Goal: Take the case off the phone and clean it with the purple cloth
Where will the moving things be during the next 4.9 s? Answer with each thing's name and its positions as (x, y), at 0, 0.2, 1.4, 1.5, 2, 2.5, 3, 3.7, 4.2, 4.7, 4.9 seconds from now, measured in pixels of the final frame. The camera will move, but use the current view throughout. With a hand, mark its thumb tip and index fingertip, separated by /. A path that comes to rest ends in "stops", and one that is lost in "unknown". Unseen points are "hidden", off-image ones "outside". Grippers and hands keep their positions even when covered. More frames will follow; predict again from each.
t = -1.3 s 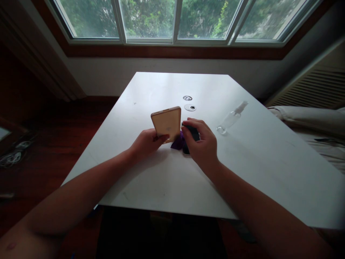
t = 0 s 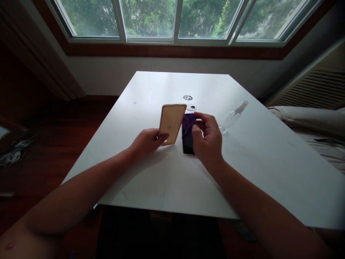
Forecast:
tan phone case: (171, 124) (173, 125) (172, 137) (171, 136) (174, 136) (167, 148) (163, 156) (161, 159) (163, 152) (158, 139) (158, 139)
purple cloth: (189, 124) (195, 120) (186, 117) (184, 116) (180, 118) (175, 129) (173, 140) (177, 141) (172, 133) (161, 120) (161, 120)
left hand: (168, 136)/(162, 141) (168, 135)/(162, 141) (169, 137)/(164, 145) (168, 135)/(164, 144) (166, 133)/(163, 143) (164, 130)/(154, 140) (165, 132)/(163, 143) (167, 135)/(155, 146) (160, 127)/(151, 140) (146, 118)/(146, 132) (145, 117)/(149, 129)
right hand: (194, 126)/(194, 114) (195, 123)/(204, 110) (179, 148)/(167, 144) (176, 149)/(165, 145) (198, 121)/(197, 112) (203, 122)/(200, 117) (190, 122)/(183, 123) (191, 120)/(188, 123) (190, 128)/(189, 128) (182, 133)/(189, 133) (167, 143)/(170, 141)

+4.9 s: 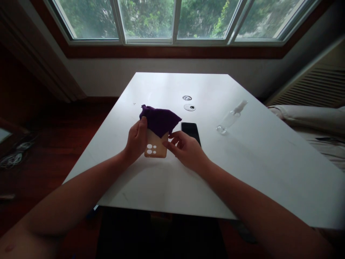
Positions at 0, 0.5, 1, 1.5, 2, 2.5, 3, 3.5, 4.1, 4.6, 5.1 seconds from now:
tan phone case: (157, 140) (169, 129) (172, 127) (165, 133) (165, 137) (165, 136) (168, 132) (169, 125) (171, 120) (174, 118) (172, 124)
purple cloth: (160, 120) (163, 112) (168, 109) (156, 120) (154, 129) (154, 128) (158, 123) (160, 124) (160, 125) (161, 127) (160, 132)
left hand: (144, 118)/(148, 130) (151, 120)/(155, 135) (161, 128)/(160, 143) (145, 121)/(147, 119) (150, 115)/(150, 110) (146, 111)/(148, 121) (150, 114)/(157, 120) (162, 122)/(165, 132) (167, 124)/(163, 122) (171, 125)/(167, 126) (171, 128)/(166, 128)
right hand: (166, 144)/(169, 142) (178, 129)/(178, 132) (181, 126)/(181, 129) (176, 131)/(174, 133) (174, 135)/(173, 138) (175, 134)/(174, 137) (180, 129)/(180, 133) (181, 126)/(181, 130) (181, 125)/(180, 128) (177, 127)/(175, 133) (178, 129)/(182, 128)

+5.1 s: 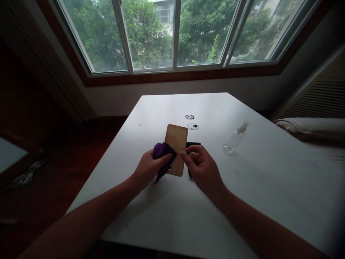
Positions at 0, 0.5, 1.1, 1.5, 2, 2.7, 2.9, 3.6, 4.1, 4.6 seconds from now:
tan phone case: (175, 150) (178, 154) (177, 152) (180, 149) (178, 152) (181, 151) (180, 152) (177, 157) (180, 151) (180, 150)
purple cloth: (164, 158) (166, 160) (165, 159) (164, 148) (167, 150) (169, 150) (168, 151) (168, 154) (174, 161) (171, 162)
left hand: (173, 154)/(170, 153) (174, 156)/(171, 157) (171, 153)/(170, 155) (171, 155)/(162, 146) (158, 144)/(160, 146) (169, 157)/(169, 151) (167, 158)/(167, 154) (168, 159)/(168, 157) (170, 163)/(174, 158) (166, 152)/(166, 148)
right hand: (180, 156)/(184, 153) (181, 157)/(184, 160) (181, 153)/(186, 153) (179, 155)/(180, 159) (181, 156)/(180, 159) (183, 154)/(183, 158) (179, 157)/(179, 161) (174, 162)/(176, 167) (178, 166)/(177, 161) (186, 149)/(188, 152)

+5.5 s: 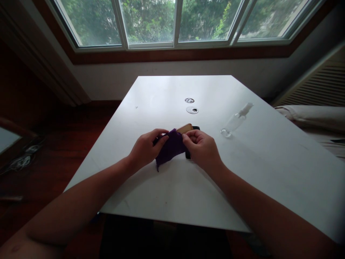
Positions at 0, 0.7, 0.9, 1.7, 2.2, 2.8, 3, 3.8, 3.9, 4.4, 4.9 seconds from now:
tan phone case: (177, 138) (177, 142) (176, 143) (179, 135) (183, 128) (178, 132) (179, 130) (184, 125) (184, 124) (183, 123) (173, 136)
purple cloth: (170, 147) (172, 147) (170, 147) (171, 134) (175, 126) (169, 131) (170, 128) (174, 122) (175, 121) (174, 119) (161, 131)
left hand: (167, 138)/(168, 133) (164, 132)/(166, 135) (163, 129)/(165, 135) (163, 129)/(164, 134) (157, 124)/(158, 130) (163, 134)/(160, 126) (163, 134)/(160, 134) (166, 132)/(169, 133) (165, 132)/(168, 132) (164, 131)/(168, 131) (159, 130)/(162, 129)
right hand: (182, 135)/(184, 139) (188, 127)/(190, 130) (186, 128)/(186, 139) (192, 124)/(188, 136) (198, 121)/(194, 131) (195, 125)/(190, 135) (196, 124)/(190, 134) (201, 123)/(193, 127) (202, 123)/(194, 127) (196, 129)/(191, 123) (186, 140)/(178, 129)

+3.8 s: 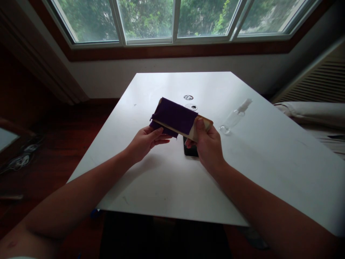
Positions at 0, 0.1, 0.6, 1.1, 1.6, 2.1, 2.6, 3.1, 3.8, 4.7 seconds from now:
tan phone case: (182, 121) (183, 120) (181, 119) (171, 132) (179, 122) (170, 133) (162, 137) (179, 125) (161, 135) (162, 148)
purple cloth: (172, 118) (174, 117) (173, 115) (160, 128) (168, 120) (160, 129) (156, 128) (171, 120) (156, 127) (161, 137)
left hand: (164, 128)/(168, 129) (164, 128)/(167, 128) (162, 128)/(166, 127) (157, 127)/(160, 126) (159, 135)/(161, 129) (157, 118)/(167, 122) (154, 118)/(164, 123) (157, 121)/(159, 126) (156, 123)/(159, 122) (167, 131)/(172, 135)
right hand: (200, 118)/(192, 123) (201, 119)/(193, 123) (194, 124)/(190, 119) (185, 136)/(176, 125) (191, 129)/(188, 116) (183, 139)/(173, 128) (181, 144)/(164, 138) (191, 134)/(180, 121) (179, 147)/(167, 133) (170, 141)/(165, 134)

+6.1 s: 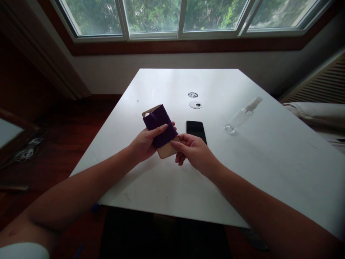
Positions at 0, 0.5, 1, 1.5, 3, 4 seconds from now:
tan phone case: (161, 132) (161, 125) (162, 136) (176, 137) (169, 144) (170, 151)
purple cloth: (161, 127) (165, 129) (149, 120) (140, 120) hidden (191, 118)
left hand: (167, 125)/(172, 124) (174, 132)/(178, 132) (153, 112)/(156, 113) (140, 111)/(141, 112) (169, 125)/(174, 135) (165, 124)/(181, 135)
right hand: (171, 141)/(171, 144) (173, 139)/(173, 139) (173, 139)/(169, 142) (184, 131)/(186, 135) (179, 131)/(171, 139) (188, 134)/(185, 124)

